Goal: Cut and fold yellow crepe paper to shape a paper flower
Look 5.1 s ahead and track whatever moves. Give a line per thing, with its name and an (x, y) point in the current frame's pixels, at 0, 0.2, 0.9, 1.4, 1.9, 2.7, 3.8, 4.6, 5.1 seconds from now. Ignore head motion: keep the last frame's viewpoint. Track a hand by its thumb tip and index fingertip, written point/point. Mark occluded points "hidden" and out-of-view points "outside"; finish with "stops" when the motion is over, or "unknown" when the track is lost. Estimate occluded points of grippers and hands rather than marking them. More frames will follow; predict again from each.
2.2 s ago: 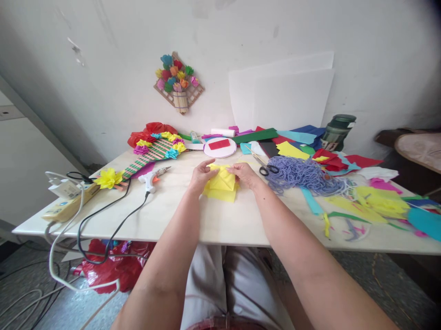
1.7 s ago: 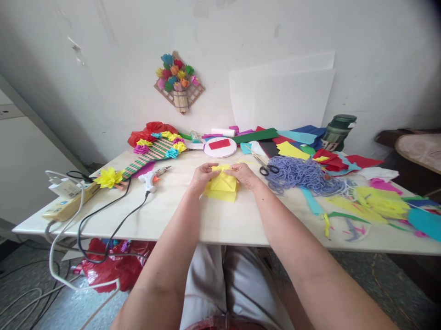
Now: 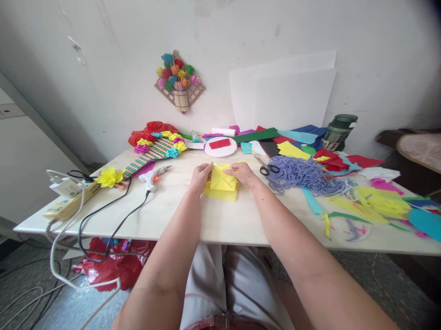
left hand: (214, 164)/(213, 172) (216, 165)/(213, 172) (219, 169)/(215, 172) (220, 170)/(220, 170) (217, 167)/(220, 166) (218, 168)/(219, 168) (219, 172)/(222, 168) (222, 176)/(223, 175) (221, 174)/(223, 172)

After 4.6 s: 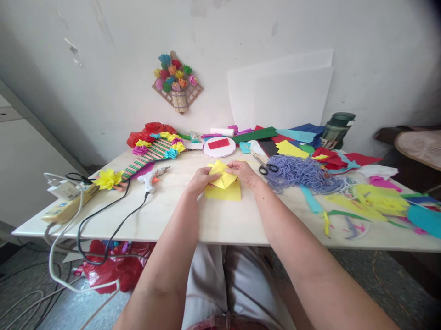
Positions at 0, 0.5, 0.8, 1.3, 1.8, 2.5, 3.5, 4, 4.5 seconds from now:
left hand: (221, 176)/(222, 175) (219, 174)/(221, 172) (219, 173)/(222, 169) (215, 173)/(220, 166) (216, 170)/(219, 167) (218, 171)/(219, 170) stops

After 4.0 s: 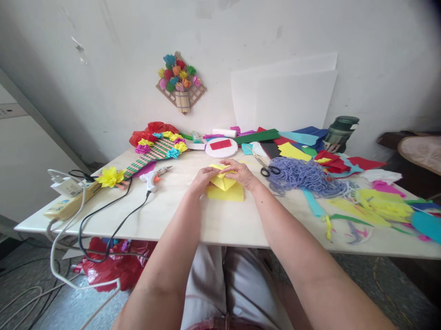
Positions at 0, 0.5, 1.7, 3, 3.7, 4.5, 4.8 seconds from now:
folded yellow crepe paper piece: (223, 179) (222, 178) (224, 176) (222, 173) (223, 171) (224, 174) (223, 167)
right hand: (225, 176)/(221, 173) (224, 175)/(220, 172) (229, 165)/(230, 171) (227, 166)/(228, 171) (227, 169)/(229, 173) (225, 171)/(233, 176) (226, 166)/(232, 173)

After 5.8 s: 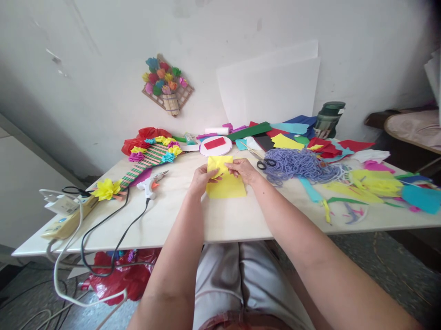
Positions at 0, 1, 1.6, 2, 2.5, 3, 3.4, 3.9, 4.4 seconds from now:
left hand: (219, 170)/(219, 169) (219, 169)/(218, 171) (220, 171)/(218, 166) (219, 172)/(217, 167) (217, 172)/(217, 169) (216, 172)/(218, 170) (217, 174)/(220, 168) (217, 173)/(219, 168) (212, 165)/(213, 169)
right hand: (225, 165)/(231, 171) (223, 168)/(224, 169) (224, 169)/(222, 166) (224, 169)/(222, 165) (226, 169)/(223, 166) (229, 168)/(226, 167) (230, 161)/(229, 168) (225, 169)/(225, 169) (224, 167)/(224, 167)

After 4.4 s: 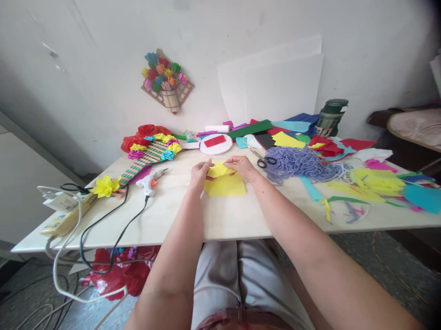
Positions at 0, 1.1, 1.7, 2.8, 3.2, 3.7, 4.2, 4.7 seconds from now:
left hand: (211, 162)/(213, 167) (219, 166)/(215, 171) (212, 164)/(215, 160) (214, 165)/(217, 162) (214, 166)/(217, 162) (218, 172)/(220, 163) stops
right hand: (224, 165)/(224, 165) (231, 152)/(224, 162) (227, 159)/(227, 163) (223, 166)/(225, 164) (223, 168)/(225, 165) stops

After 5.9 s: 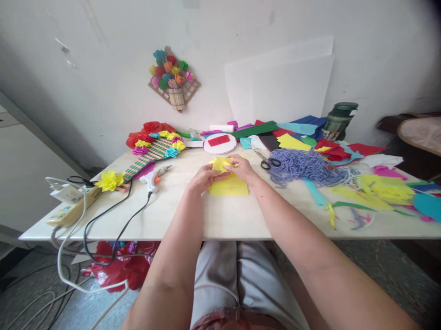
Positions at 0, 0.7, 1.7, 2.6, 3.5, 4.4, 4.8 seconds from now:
right hand: (226, 167)/(231, 169) (226, 167)/(231, 168) (228, 164)/(230, 164) (230, 163)/(236, 168) (232, 167)/(233, 166) (232, 167)/(236, 164) (232, 167)/(232, 156)

